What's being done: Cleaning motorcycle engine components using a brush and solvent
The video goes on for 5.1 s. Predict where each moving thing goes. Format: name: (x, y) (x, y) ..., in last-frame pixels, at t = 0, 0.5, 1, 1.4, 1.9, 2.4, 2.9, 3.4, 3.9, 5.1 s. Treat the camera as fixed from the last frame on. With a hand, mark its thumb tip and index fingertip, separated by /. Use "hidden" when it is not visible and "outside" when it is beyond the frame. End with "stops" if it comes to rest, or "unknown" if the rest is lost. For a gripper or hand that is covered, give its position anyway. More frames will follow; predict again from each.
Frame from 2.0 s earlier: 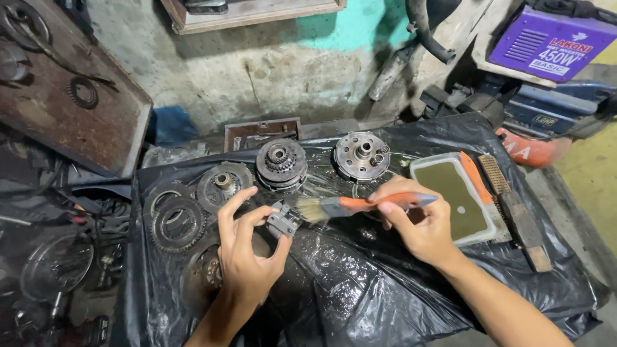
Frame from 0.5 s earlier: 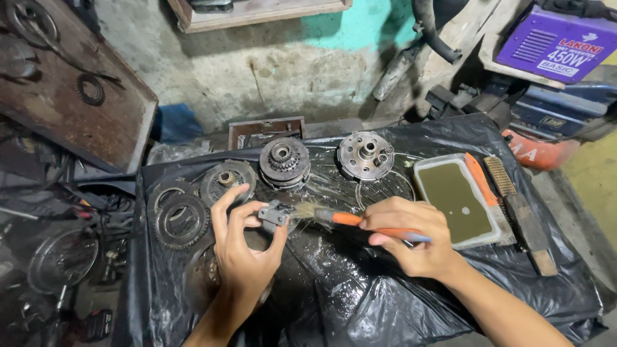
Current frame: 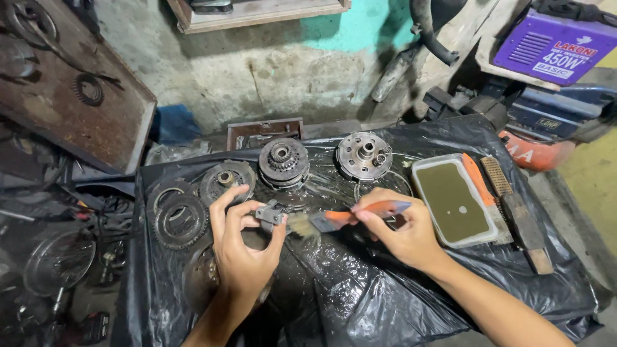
orange-handled paintbrush: (347, 217) (352, 204) (347, 219) (324, 246) (335, 228) (350, 212) (346, 213) (354, 209) (346, 216) (371, 191)
small grey metal engine part: (273, 217) (274, 215) (273, 216) (267, 210) (266, 209) (269, 212) (269, 213) (272, 214) (276, 215) (305, 222)
left hand: (281, 217)/(264, 205) (280, 217)/(262, 206) (279, 216)/(261, 206) (276, 213)/(256, 204) (273, 213)/(254, 204) (276, 215)/(258, 207) (274, 215)/(257, 208) (278, 216)/(260, 209) (283, 218)/(266, 210) (293, 237)/(304, 229)
right hand: (360, 213)/(356, 212) (363, 200)/(360, 206) (356, 226)/(354, 225) (353, 273)/(324, 263) (347, 245)/(339, 237) (365, 210)/(357, 212) (359, 213)/(352, 213) (365, 207)/(357, 209) (358, 214)/(351, 213) (398, 173)/(386, 181)

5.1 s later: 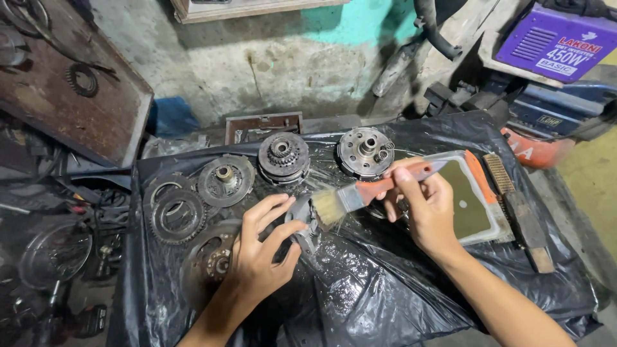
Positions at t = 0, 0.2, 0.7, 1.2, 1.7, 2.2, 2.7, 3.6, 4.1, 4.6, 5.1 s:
orange-handled paintbrush: (372, 189) (384, 178) (364, 199) (369, 189) (365, 191) (364, 197) (365, 195) (374, 182) (370, 192) (379, 183) (369, 192)
left hand: (291, 234)/(303, 227) (289, 233)/(302, 226) (285, 232)/(303, 227) (288, 232)/(304, 226) (291, 232)/(304, 225) (291, 231)/(305, 224) (289, 231)/(302, 223) (287, 230)/(300, 221) (277, 229)/(288, 217) (276, 227)/(284, 211) (280, 227)/(285, 210)
right hand: (400, 170)/(388, 178) (403, 166)/(394, 171) (385, 190)/(374, 193) (389, 187)/(377, 187) (383, 187)/(375, 187) (383, 189)/(372, 190) (388, 189)/(377, 186) (390, 176)/(382, 177) (389, 178)/(381, 184) (396, 172)/(387, 178) (386, 180)/(379, 184)

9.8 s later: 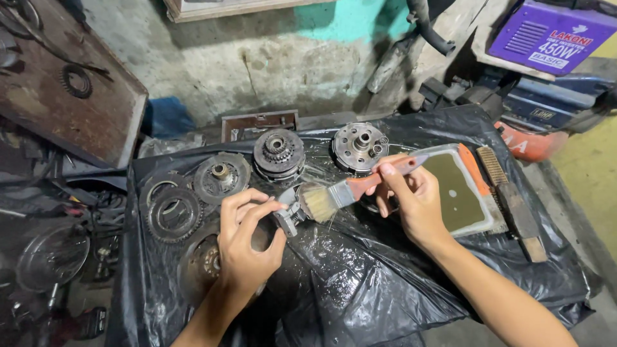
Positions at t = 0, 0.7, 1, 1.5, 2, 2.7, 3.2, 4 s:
orange-handled paintbrush: (364, 184) (369, 183) (374, 175) (371, 182) (370, 183) (372, 180) (364, 192) (369, 191)
small grey metal engine part: (294, 207) (293, 209) (298, 211) (298, 213) (301, 212) (304, 226) (302, 232) (303, 221)
left hand: (272, 221)/(281, 205) (273, 225)/(283, 207) (275, 221)/(287, 210) (276, 224)/(291, 214) (279, 222)/(293, 212) (300, 234)/(308, 231) (292, 240)/(284, 220) (300, 229)/(291, 232)
right hand: (386, 165)/(378, 173) (391, 165)/(381, 173) (392, 158)/(383, 168) (392, 165)/(382, 172) (388, 167)/(380, 174) (387, 166)/(381, 174) (377, 177)/(372, 185) (382, 175)/(376, 184)

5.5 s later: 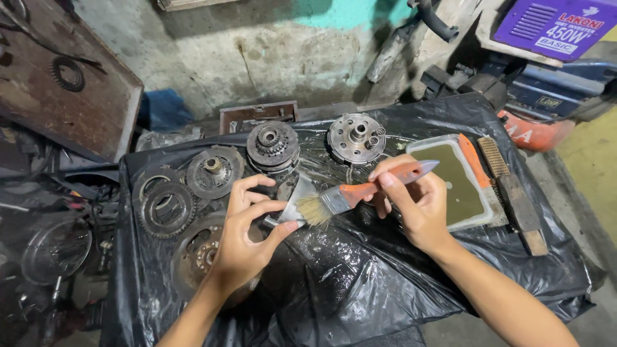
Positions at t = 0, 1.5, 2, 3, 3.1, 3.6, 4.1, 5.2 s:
orange-handled paintbrush: (365, 190) (361, 190) (373, 174) (358, 193) (361, 184) (377, 164) (380, 160) (358, 197)
small grey metal engine part: (297, 201) (288, 199) (284, 196) (299, 201) (298, 201) (302, 207) (304, 208) (286, 202)
left hand: (296, 224)/(291, 210) (279, 216)/(282, 208) (274, 214)/(276, 207) (298, 232)/(296, 219) (297, 234)/(298, 221) (298, 238)/(300, 227) (299, 238)/(300, 229) (286, 219)/(284, 206)
right hand: (385, 174)/(374, 180) (385, 176)/(372, 180) (392, 163)/(383, 165) (376, 175)/(368, 182) (380, 165)/(372, 171) (397, 143)/(390, 154) (399, 142)/(391, 152) (373, 184)/(365, 188)

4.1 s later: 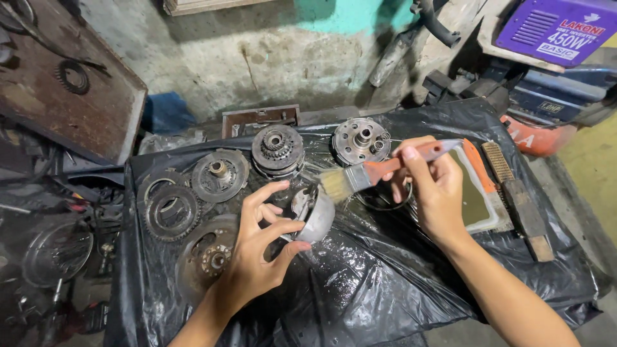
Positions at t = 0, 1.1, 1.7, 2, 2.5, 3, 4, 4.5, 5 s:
orange-handled paintbrush: (388, 166) (366, 203) (359, 217) (356, 224) (366, 197) (372, 192) (368, 181) (364, 192) (388, 166)
small grey metal engine part: (311, 213) (293, 206) (292, 205) (293, 205) (303, 206) (306, 213) stops
left hand: (306, 243)/(307, 234) (293, 223)/(291, 211) (292, 222)/(288, 212) (293, 222)/(290, 213) (297, 233)/(298, 222) (299, 239)/(304, 228) (297, 238)/(299, 225) (298, 235)/(299, 225) (301, 234)/(300, 225)
right hand: (407, 148)/(398, 158) (381, 190)/(373, 194) (368, 213)/(365, 213) (367, 221)/(361, 219) (385, 181)/(376, 187) (403, 173)/(389, 178) (393, 160)/(379, 169) (391, 172)/(375, 177) (408, 150)/(399, 158)

